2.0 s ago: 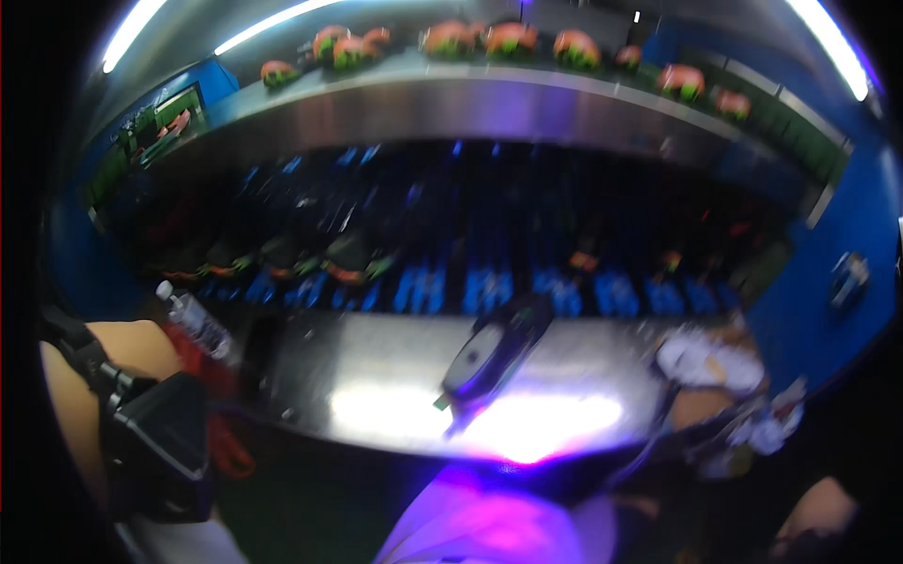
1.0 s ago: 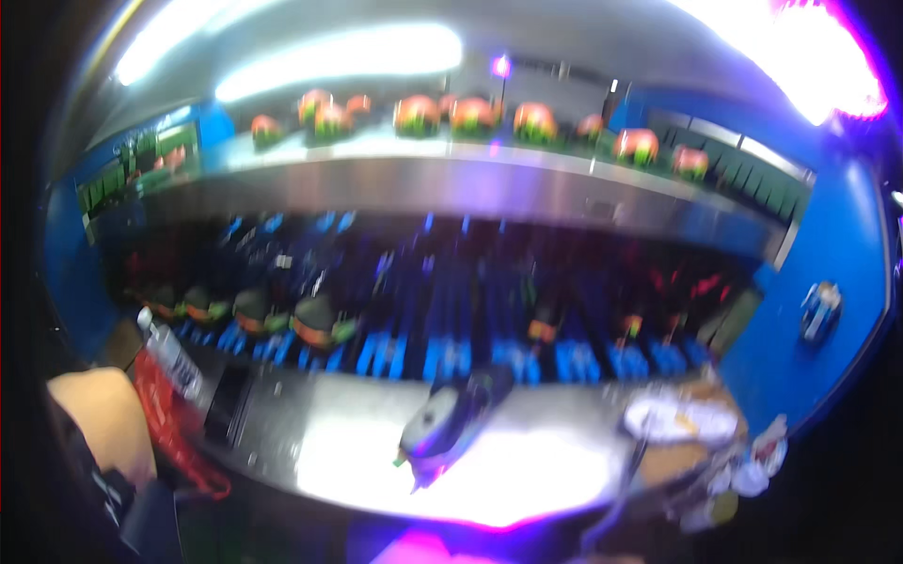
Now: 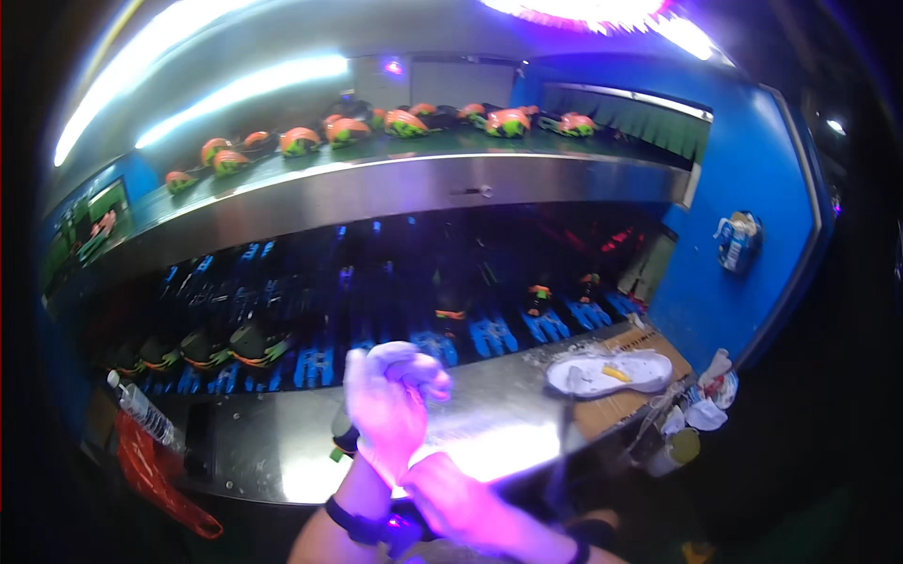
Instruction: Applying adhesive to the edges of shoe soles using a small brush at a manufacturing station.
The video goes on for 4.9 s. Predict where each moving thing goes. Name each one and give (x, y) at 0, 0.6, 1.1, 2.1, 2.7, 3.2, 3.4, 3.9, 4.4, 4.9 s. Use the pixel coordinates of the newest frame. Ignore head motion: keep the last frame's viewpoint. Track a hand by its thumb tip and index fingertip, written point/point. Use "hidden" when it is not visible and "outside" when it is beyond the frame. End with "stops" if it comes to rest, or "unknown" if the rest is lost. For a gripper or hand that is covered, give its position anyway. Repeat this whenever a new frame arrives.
black patterned shoe upper on last: (346, 430) (390, 424) (501, 469) (448, 478) (451, 479) (452, 475) (449, 474) (449, 466) (466, 453) (475, 446)
small glue brush with tube: hidden (565, 379) (588, 382) (542, 481) (557, 491) (549, 509) (559, 485) (529, 479) (525, 489) (534, 487)
left hand: (377, 352)/(414, 350) (336, 415)/(351, 395) (471, 453)/(480, 436) (436, 482)/(445, 481) (438, 483)/(451, 490) (439, 479)/(454, 490) (431, 483)/(445, 493) (428, 476)/(433, 477) (442, 459)/(447, 455) (449, 441)/(457, 431)
right hand: (421, 496)/(413, 481) (559, 393)/(561, 399) (578, 400)/(572, 402) (539, 526)/(545, 482) (591, 512)/(593, 469) (596, 515)/(570, 492) (578, 507)/(574, 469) (535, 514)/(543, 478) (525, 523)/(543, 478) (540, 531)/(548, 487)

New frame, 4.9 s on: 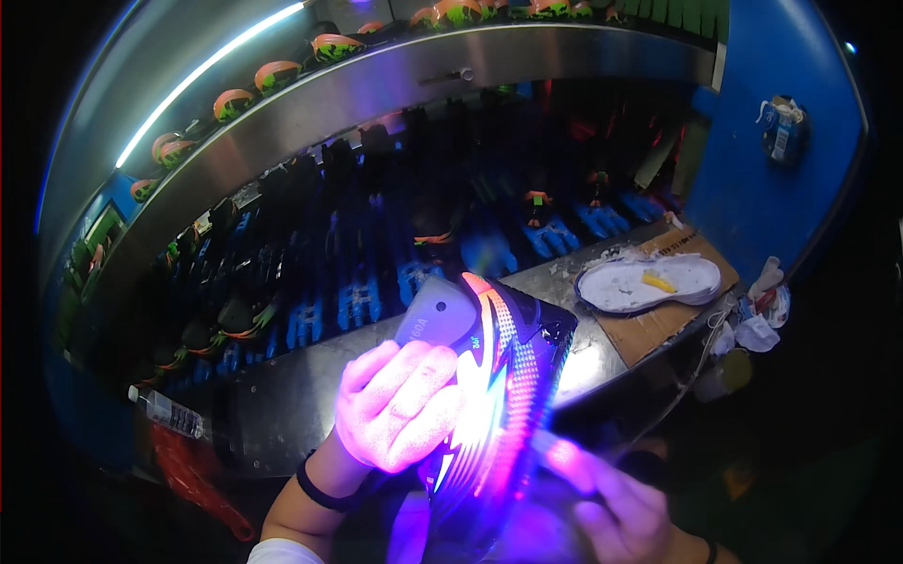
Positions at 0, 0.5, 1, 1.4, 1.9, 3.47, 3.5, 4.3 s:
black patterned shoe upper on last: (487, 402) (487, 396) (488, 402) (497, 428) (504, 459) (473, 435) (473, 437) (464, 434)
small glue brush with tube: (564, 458) (543, 501) (546, 498) (570, 519) (591, 523) (530, 448) (530, 450) (532, 522)
left hand: (448, 401)/(453, 392) (459, 371)/(462, 349) (451, 365)/(463, 332) (444, 416)/(462, 357) (431, 467)/(445, 427) (422, 499)/(490, 441) (421, 498)/(490, 439) (422, 477)/(472, 411)
right hand: (572, 515)/(582, 460) (543, 542)/(553, 494) (549, 546)/(542, 490) (590, 548)/(607, 493) (614, 535)/(641, 484) (559, 469)/(549, 426) (559, 470)/(549, 428) (561, 530)/(547, 498)

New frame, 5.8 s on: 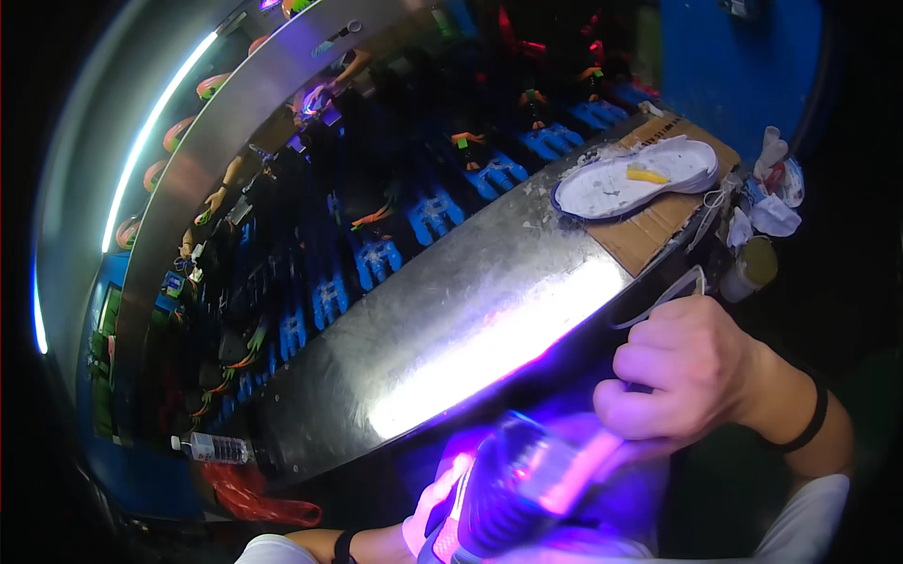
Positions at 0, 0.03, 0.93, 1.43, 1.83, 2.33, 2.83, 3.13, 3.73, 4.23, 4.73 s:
black patterned shoe upper on last: (501, 493) (501, 494) (462, 446) (220, 370) (239, 306) (236, 331) stops
black patterned shoe upper on last: (367, 204) (367, 204) (367, 204) (367, 204) (367, 204) (372, 209) (409, 357) (398, 372) (358, 413) (370, 409) (380, 418)
small glue brush with tube: (586, 470) (585, 473) (544, 351) (566, 243) (596, 247) (589, 248) (569, 245) (578, 259) (472, 375) (524, 403) (532, 440)
left hand: (457, 462)/(499, 467) (457, 461)/(499, 466) (420, 403)/(460, 393) (237, 342)/(256, 342) (284, 282)/(273, 284) (385, 173)/(375, 172) (367, 361)/(366, 339) (359, 355)/(357, 340) (325, 452)/(311, 464) (335, 438)/(323, 466) (332, 437)/(324, 469)
right hand: (601, 429)/(632, 399) (601, 424)/(629, 400) (542, 369)/(528, 350) (567, 255)/(564, 257) (591, 255)/(581, 247) (586, 252)/(578, 249) (568, 266)/(556, 255) (583, 291)/(571, 259) (499, 463)/(480, 404) (569, 449)/(554, 389) (615, 444)/(536, 401)

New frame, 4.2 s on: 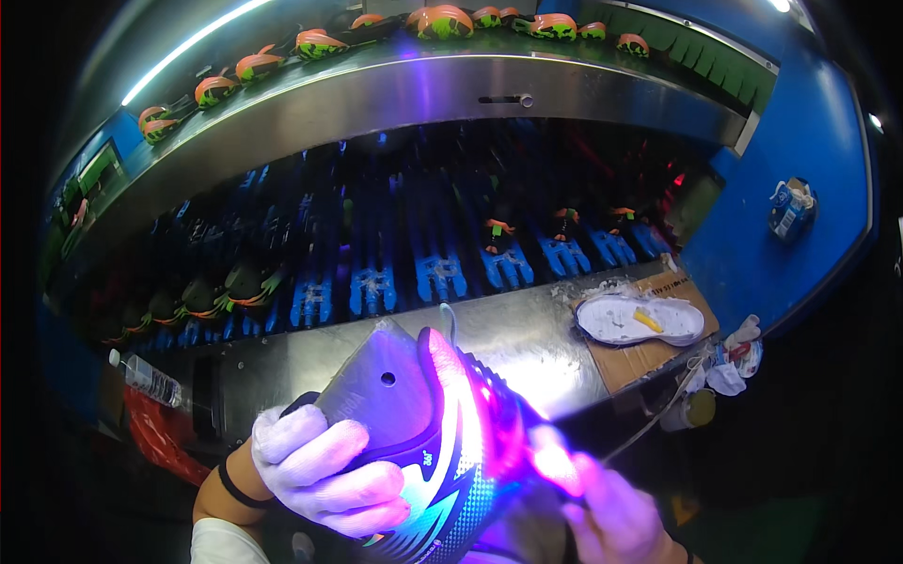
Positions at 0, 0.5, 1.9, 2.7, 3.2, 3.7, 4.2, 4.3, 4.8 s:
black patterned shoe upper on last: (430, 444) (447, 455) (490, 415) (497, 398) (489, 397) (470, 417) (472, 423) (473, 424) (500, 406)
small glue brush with tube: (557, 465) (561, 490) (533, 485) (526, 508) (558, 486) (542, 475) (530, 504) (528, 507) (538, 498)
left hand: (390, 461)/(408, 491) (394, 461)/(421, 495) (443, 415)/(457, 416) (461, 373)/(474, 362) (470, 360)/(480, 336) (447, 367)/(445, 346) (431, 368)/(444, 345) (435, 367)/(448, 344) (451, 353)/(466, 320)
right hand: (579, 499)/(584, 460) (603, 500)/(586, 466) (530, 517)/(521, 472) (560, 523)/(562, 490) (566, 511)/(566, 482) (539, 512)/(547, 468) (549, 526)/(551, 495) (549, 531)/(551, 500) (535, 534)/(544, 486)

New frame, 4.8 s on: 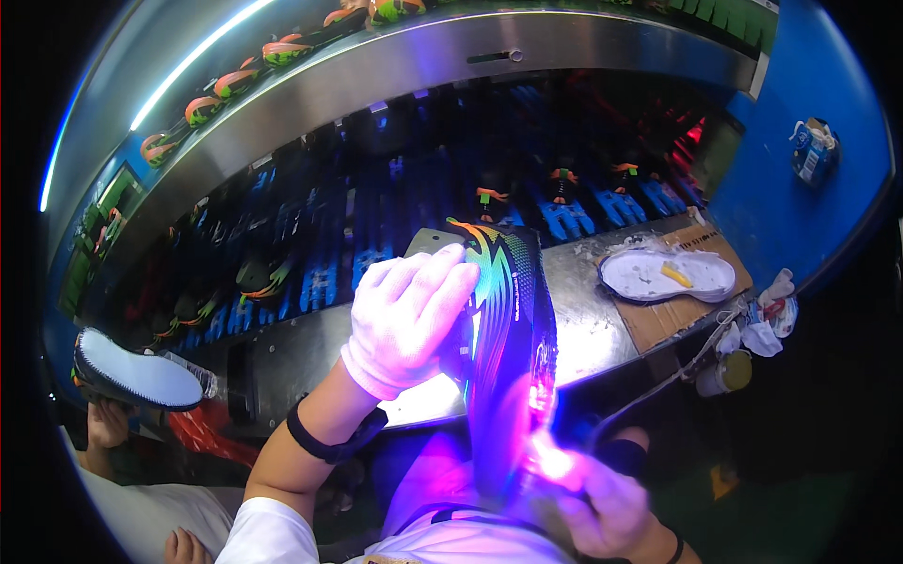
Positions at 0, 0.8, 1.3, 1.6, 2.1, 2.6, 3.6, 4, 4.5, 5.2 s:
black patterned shoe upper on last: (501, 352) (547, 380) (557, 396) (551, 408) (525, 436) (508, 418) (500, 397) (495, 382) (499, 390) (474, 480)
small glue brush with tube: (553, 460) (589, 427) (584, 466) (596, 483) (592, 478) (567, 430) (558, 419) (543, 493) (569, 481) (602, 501)
left hand: (460, 306)/(470, 270) (479, 326)/(489, 285) (482, 340)/(497, 289) (481, 379)/(498, 319) (447, 448)/(466, 398) (446, 474)/(476, 432) (439, 452)/(513, 395) (438, 427)/(494, 366) (454, 402)/(485, 362) (427, 420)/(476, 442)
right hand: (550, 499)/(559, 446) (583, 487)/(591, 427) (585, 519)/(573, 461) (579, 528)/(578, 473) (600, 500)/(595, 468) (584, 454)/(589, 407) (577, 441)/(573, 394) (565, 502)/(550, 464) (594, 494)/(579, 458) (610, 494)/(650, 462)

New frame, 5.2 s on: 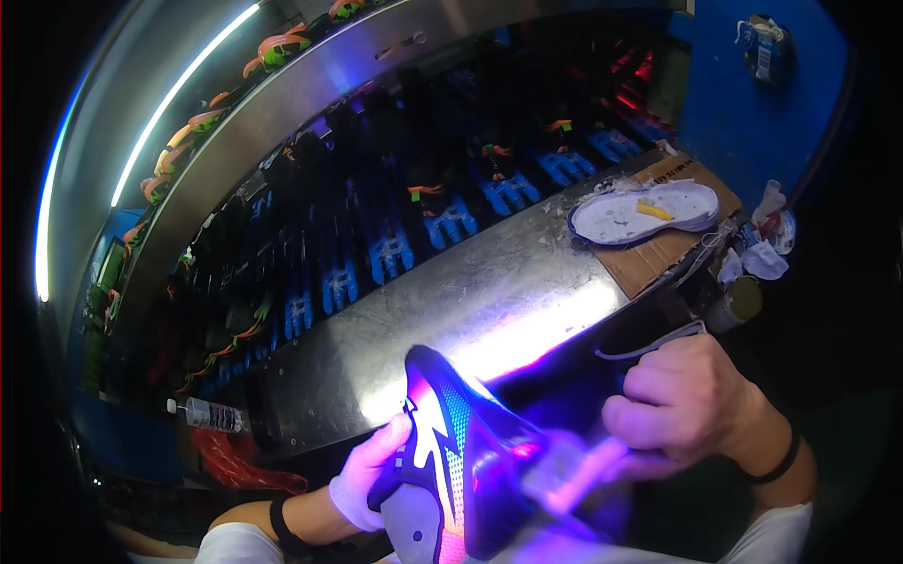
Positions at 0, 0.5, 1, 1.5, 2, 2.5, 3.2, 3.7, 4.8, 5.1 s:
black patterned shoe upper on last: (459, 465) (471, 483) (487, 459) (320, 330) (279, 291) (258, 308) stops
black patterned shoe upper on last: (422, 183) (422, 183) (422, 183) (422, 183) (422, 183) (408, 187) (396, 355) (497, 371) (417, 418) (424, 427)
small glue brush with tube: (586, 475) (591, 478) (554, 376) (580, 283) (608, 269) (615, 260) (644, 288) (651, 308) (540, 425) (544, 443)
left hand: (402, 412)/(467, 426) (438, 436)/(503, 454) (458, 413)/(510, 425) (309, 308)/(332, 300) (299, 267)/(286, 261) (426, 156)/(410, 132) (349, 349)/(354, 332) (468, 372)/(473, 345) (378, 446)/(372, 470) (379, 458)/(373, 478)
right hand: (593, 467)/(637, 425) (597, 443)/(638, 409) (551, 374)/(564, 404) (580, 295)/(579, 312) (614, 278)/(604, 288) (620, 270)/(605, 279) (649, 300)/(627, 306) (656, 346)/(639, 306) (592, 452)/(548, 408) (612, 446)/(538, 423)

